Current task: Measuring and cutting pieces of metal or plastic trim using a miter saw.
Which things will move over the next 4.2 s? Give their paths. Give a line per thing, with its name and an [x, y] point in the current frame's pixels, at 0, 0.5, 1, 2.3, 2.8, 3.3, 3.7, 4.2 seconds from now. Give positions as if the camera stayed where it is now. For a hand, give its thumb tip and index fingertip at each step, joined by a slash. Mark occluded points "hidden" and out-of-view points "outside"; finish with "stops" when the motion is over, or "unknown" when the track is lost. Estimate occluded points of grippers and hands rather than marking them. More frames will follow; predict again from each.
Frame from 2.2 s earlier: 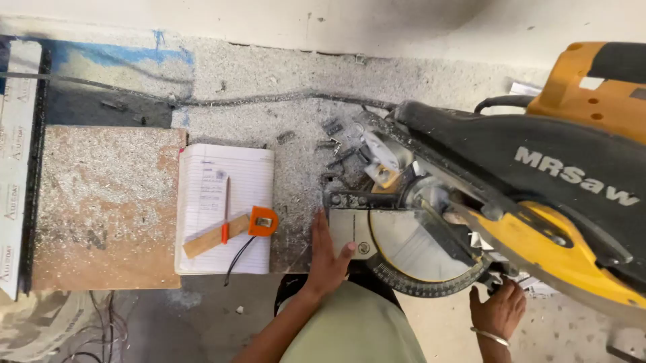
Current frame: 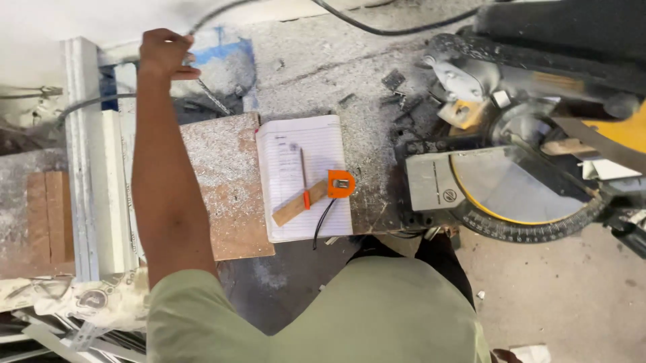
black power cord: [194, 30] [203, 37] [416, 15] [416, 15] [416, 15] [416, 15] [416, 15] hidden
orange tape measure: [340, 184] [340, 184] [340, 184] [340, 184] [332, 187] [328, 192] [405, 218] [438, 222]
pen with orange cap: [304, 179] [304, 179] [304, 179] [299, 189] [323, 186] [327, 192] [404, 235] hidden
left hand: [191, 38]/[188, 41] [211, 49]/[194, 37] [282, 132]/[270, 123] [289, 189]/[290, 181] [351, 196]/[336, 173] [354, 198]/[340, 177] [433, 233]/[425, 205] [479, 227]/[478, 214]

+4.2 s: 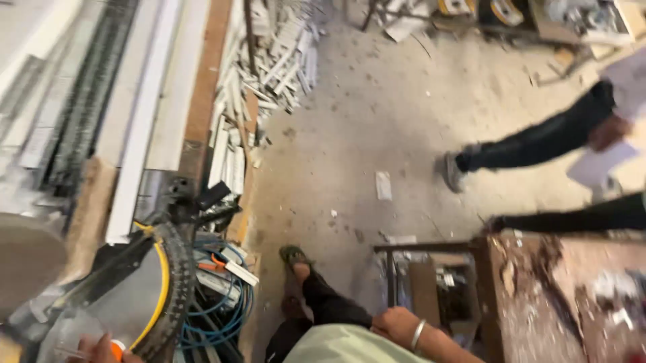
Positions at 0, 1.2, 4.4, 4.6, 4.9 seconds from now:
orange tape measure: [115, 350] hidden [154, 284] [154, 284] [147, 292]
pen with orange cap: hidden [396, 212] [209, 182] [204, 192] [159, 273]
long white trim strip: [147, 106] hidden [220, 79] [205, 117] [160, 216]
left hand: [126, 325]/[112, 319] [401, 204]/[400, 201] [200, 187]/[194, 183] [189, 206]/[176, 196] [149, 288]/[129, 277]

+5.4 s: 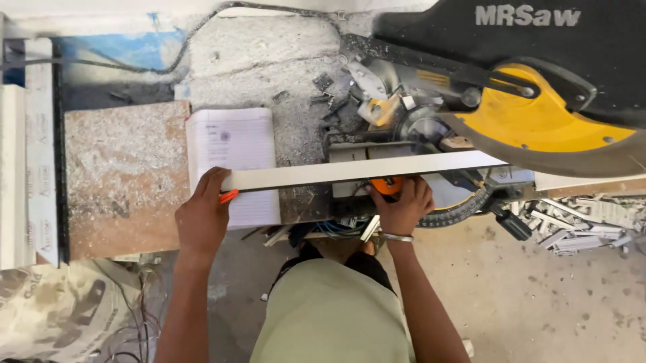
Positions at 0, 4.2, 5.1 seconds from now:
orange tape measure: [387, 186] [329, 277] [332, 252]
pen with orange cap: [224, 198] hidden [127, 236]
long white trim strip: [424, 163] hidden [309, 199]
right hand: [367, 187]/[403, 177] [320, 279]/[325, 271] [324, 257]/[318, 233]

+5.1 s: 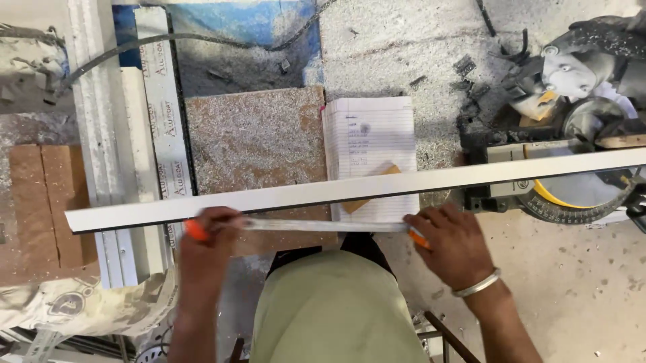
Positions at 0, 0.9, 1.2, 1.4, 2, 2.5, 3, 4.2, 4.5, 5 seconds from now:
orange tape measure: [420, 237] [408, 177] [398, 184] [402, 183] [402, 185] [397, 186] [388, 186] [488, 166] [497, 161] [496, 156]
pen with orange cap: [200, 229] [264, 202] [274, 222] [275, 226] [280, 223] [275, 225] [269, 226] [278, 205] [285, 198] [270, 194]
long white trim strip: [394, 185] [346, 185] [330, 196] [336, 195] [340, 194] [337, 195] [331, 193] [413, 169] [417, 167] [431, 160]
left hand: [239, 226]/[238, 219] [274, 200]/[268, 184] [262, 210]/[262, 201] [263, 213]/[263, 205] [266, 208]/[265, 199] [262, 209]/[262, 201] [257, 207]/[257, 193] [281, 194]/[280, 186] [286, 185]/[285, 180] [277, 191]/[271, 187]
right hand: [413, 242]/[408, 219] [391, 176]/[397, 167] [384, 185]/[389, 175] [388, 188]/[393, 177] [387, 191]/[392, 180] [382, 191]/[388, 182] [374, 188]/[381, 181] [471, 166]/[481, 163] [483, 161]/[492, 160] [484, 158]/[493, 154]

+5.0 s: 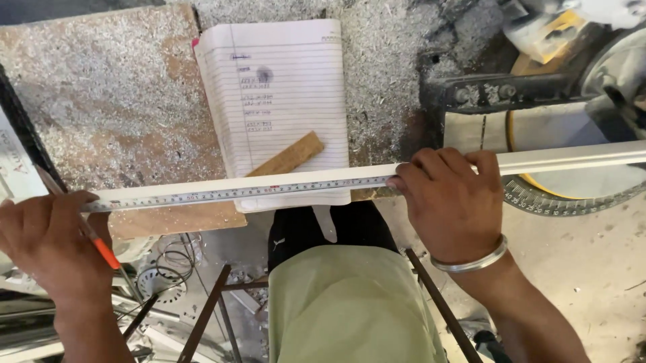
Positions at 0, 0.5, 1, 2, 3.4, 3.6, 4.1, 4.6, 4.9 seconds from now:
pen with orange cap: [86, 227] [320, 267] [336, 235] [341, 220] [341, 220] [341, 220] [340, 221] stops
long white trim strip: [313, 179] [319, 172] [328, 168] stops
left hand: [100, 220]/[91, 214] [355, 227]/[349, 214] [353, 196]/[349, 192] [355, 187]/[348, 189] stops
right hand: [392, 182]/[405, 179] [404, 169]/[413, 167] [404, 170]/[415, 165] [408, 176]/[414, 159] [406, 181]/[413, 162] [407, 179]/[411, 161] [406, 175]/[410, 159] stops

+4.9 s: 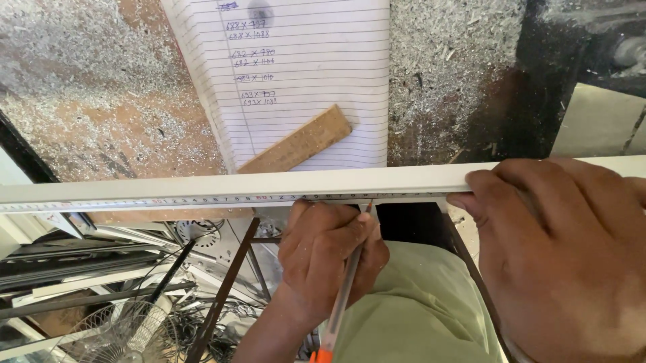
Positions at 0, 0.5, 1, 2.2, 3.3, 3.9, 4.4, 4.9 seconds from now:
orange tape measure: hidden hidden hidden [353, 274] [294, 220] stops
pen with orange cap: [346, 285] [345, 285] [333, 303] outside outside outside outside [286, 315]
long white trim strip: [328, 184] [326, 184] [327, 179] [322, 317] [380, 311] [391, 301] [376, 348] [550, 279]
left hand: [373, 216]/[362, 221] [371, 214]/[360, 224] [371, 216]/[362, 218] [155, 350]/[91, 305] outside [354, 329]/[351, 323] outside/[257, 345] [326, 285]/[317, 275]
right hand: [464, 198]/[479, 180] [463, 197]/[478, 178] [464, 181]/[482, 173] [336, 302]/[373, 253] [390, 307]/[426, 285] [404, 298]/[429, 268] [374, 344]/[407, 324] outside

